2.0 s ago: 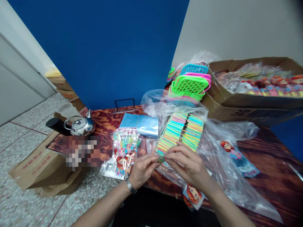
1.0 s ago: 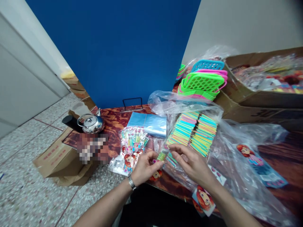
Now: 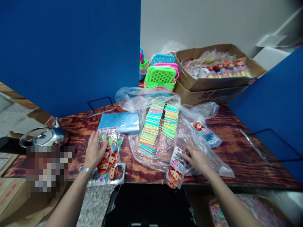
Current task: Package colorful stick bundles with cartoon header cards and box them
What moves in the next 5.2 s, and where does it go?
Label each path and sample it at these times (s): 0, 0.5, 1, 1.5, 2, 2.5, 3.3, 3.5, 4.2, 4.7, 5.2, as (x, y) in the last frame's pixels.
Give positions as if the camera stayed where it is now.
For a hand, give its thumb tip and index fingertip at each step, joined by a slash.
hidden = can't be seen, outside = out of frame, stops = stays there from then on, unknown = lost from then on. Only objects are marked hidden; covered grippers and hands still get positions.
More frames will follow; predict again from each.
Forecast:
clear cartoon-printed packet: (177, 166) (169, 165) (149, 177) (147, 180) (147, 179) (146, 178) (149, 182) (147, 182) (149, 181) (146, 165) (142, 164)
bundle of colorful sticks: hidden hidden hidden hidden hidden hidden (150, 145) (149, 149) (149, 151) (160, 139) (145, 151)
left hand: (107, 141)/(100, 131) (153, 160)/(151, 146) (153, 169)/(150, 171) (149, 170)/(146, 173) (149, 170)/(146, 173) (147, 168)/(143, 172) (147, 169)/(142, 169) (146, 171)/(141, 170) (146, 169)/(141, 169) (147, 157)/(145, 162) (143, 157)/(144, 157)
right hand: (182, 152)/(184, 151) (182, 150)/(178, 148) (159, 159)/(155, 160) (150, 137)/(150, 132) (152, 133)/(150, 134) (151, 132)/(149, 134) (146, 147)/(143, 149) (145, 152)/(141, 151) (146, 153)/(141, 152) (161, 136)/(153, 136) (147, 149)/(143, 140)

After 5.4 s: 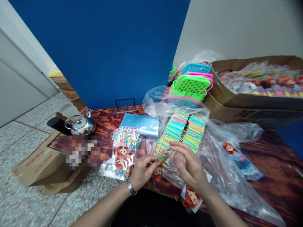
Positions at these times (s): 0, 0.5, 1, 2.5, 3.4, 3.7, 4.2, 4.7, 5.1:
clear cartoon-printed packet: (159, 167) (131, 160) (123, 153) stops
clear cartoon-printed packet: (195, 192) (195, 192) (194, 184) (156, 185) (158, 191) (158, 191) (148, 164) (146, 162) (150, 178)
bundle of colorful sticks: (163, 158) (133, 146) (128, 138) hidden hidden hidden hidden hidden hidden
bundle of colorful sticks: hidden hidden hidden hidden hidden hidden (172, 148) (168, 152) (166, 149)
left hand: (158, 163)/(160, 161) (132, 149)/(133, 151) (127, 140)/(123, 132) (162, 181)/(157, 183) (166, 185)/(161, 187) (164, 183)/(159, 185) (147, 158)/(139, 141) (144, 158)/(142, 147) (149, 170)/(149, 163)
right hand: (174, 157)/(169, 148) (177, 158)/(174, 147) (201, 174)/(201, 167) (158, 153)/(156, 153) (167, 152)/(164, 152) (168, 150)/(165, 151) (171, 147)/(169, 151) (165, 153)/(166, 152) (162, 149)/(163, 152)

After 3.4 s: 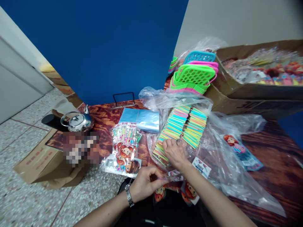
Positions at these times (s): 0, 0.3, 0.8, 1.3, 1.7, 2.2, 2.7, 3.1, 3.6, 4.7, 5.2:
clear cartoon-printed packet: (161, 185) (160, 186) (150, 160) (148, 158) (152, 174) (155, 206) (161, 209) (137, 169) (157, 164) (162, 169) (167, 169)
bundle of colorful sticks: hidden hidden (174, 143) (169, 146) (167, 143) (105, 147) (100, 139) (155, 130) (174, 151) (187, 145) (179, 144)
single thin stick: hidden hidden hidden hidden hidden (101, 147) (98, 139) (109, 139) stops
left hand: (168, 180)/(163, 182) (166, 178)/(161, 180) (149, 153)/(140, 136) (146, 153)/(143, 143) (151, 166)/(151, 159) (153, 205)/(155, 199) (158, 209)/(160, 203) (141, 162)/(140, 161) (158, 159)/(159, 162) (163, 163)/(156, 165) (167, 161)/(161, 163)
right hand: (168, 146)/(165, 146) (169, 145)/(167, 145) (173, 142)/(171, 145) (166, 148)/(168, 146) (163, 144)/(165, 146) (101, 150)/(106, 153) (97, 142)/(99, 144) (147, 133)/(142, 136) (163, 150)/(166, 156) (185, 142)/(178, 143) (178, 143)/(171, 141)

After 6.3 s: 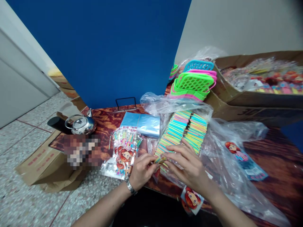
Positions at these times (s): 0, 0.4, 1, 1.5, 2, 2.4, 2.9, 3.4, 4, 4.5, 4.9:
clear cartoon-printed packet: (158, 166) (158, 160) (128, 153) (126, 152) (121, 151) stops
clear cartoon-printed packet: (193, 196) (193, 196) (193, 196) (193, 189) (194, 182) (166, 172) (151, 163) (151, 163) (155, 166) (160, 167) (161, 166)
bundle of colorful sticks: (159, 160) (158, 159) (131, 139) (130, 137) hidden hidden hidden hidden hidden hidden hidden
bundle of colorful sticks: hidden hidden hidden hidden hidden hidden hidden hidden (183, 142) (175, 145) (176, 146)
left hand: (158, 163)/(160, 160) (158, 164)/(160, 160) (125, 138)/(123, 134) (126, 137)/(124, 131) (152, 154)/(154, 144) (168, 167)/(166, 170) (150, 160)/(146, 164) (150, 160)/(146, 163) (155, 162)/(152, 164) (161, 161)/(158, 164) (162, 161)/(159, 164)
right hand: (169, 161)/(166, 157) (165, 162)/(161, 159) (186, 162)/(182, 153) (204, 173)/(204, 173) (206, 166)/(204, 165) (178, 158)/(175, 159) (167, 154)/(165, 152) (169, 152)/(166, 153) (179, 144)/(174, 143) (174, 145)/(165, 143) (174, 146)/(166, 142)

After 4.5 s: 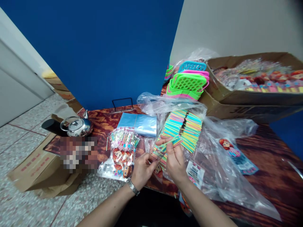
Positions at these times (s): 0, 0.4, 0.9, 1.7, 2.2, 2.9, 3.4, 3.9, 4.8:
clear cartoon-printed packet: (157, 166) (158, 164) (156, 155) (125, 152) (126, 152) (123, 150) stops
clear cartoon-printed packet: (192, 183) (192, 183) (192, 183) (192, 183) (200, 184) (181, 173) (160, 170) (156, 180) (157, 171)
bundle of colorful sticks: (170, 144) (172, 144) (158, 152) (127, 138) (127, 136) hidden hidden hidden hidden
left hand: (158, 160)/(156, 163) (158, 160)/(156, 162) (154, 159)/(156, 155) (123, 140)/(121, 133) (126, 140)/(123, 132) (167, 172)/(168, 175) (162, 171)/(160, 174) (161, 177)/(157, 178) (159, 168)/(155, 171)
right hand: (170, 143)/(161, 142) (170, 144)/(162, 141) (165, 154)/(162, 148) (192, 164)/(191, 155) (200, 163)/(198, 165) (180, 167)/(179, 169) (171, 164)/(168, 165) (162, 153)/(162, 153) (163, 150)/(163, 153)

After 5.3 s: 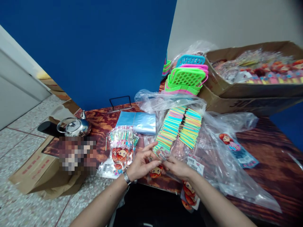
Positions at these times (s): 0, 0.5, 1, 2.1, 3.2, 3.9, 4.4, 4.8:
clear cartoon-printed packet: (158, 165) (154, 165) (165, 184) (162, 186) (161, 184) (161, 174) (160, 162) (158, 163)
bundle of colorful sticks: (164, 158) (166, 150) (168, 154) (165, 160) (173, 163) (176, 150) (164, 156) (160, 161)
left hand: (160, 162)/(158, 164) (154, 160)/(151, 164) (162, 171)/(159, 171) (158, 173)/(157, 173) (159, 175)/(155, 175) (163, 166)/(161, 166) (162, 165)/(162, 161) (159, 164)/(161, 161)
right hand: (159, 160)/(160, 165) (164, 151)/(163, 156) (164, 155)/(161, 156) (163, 162)/(158, 161) (169, 164)/(164, 162) (177, 147)/(169, 145) (172, 158)/(167, 148) (166, 161)/(164, 157)

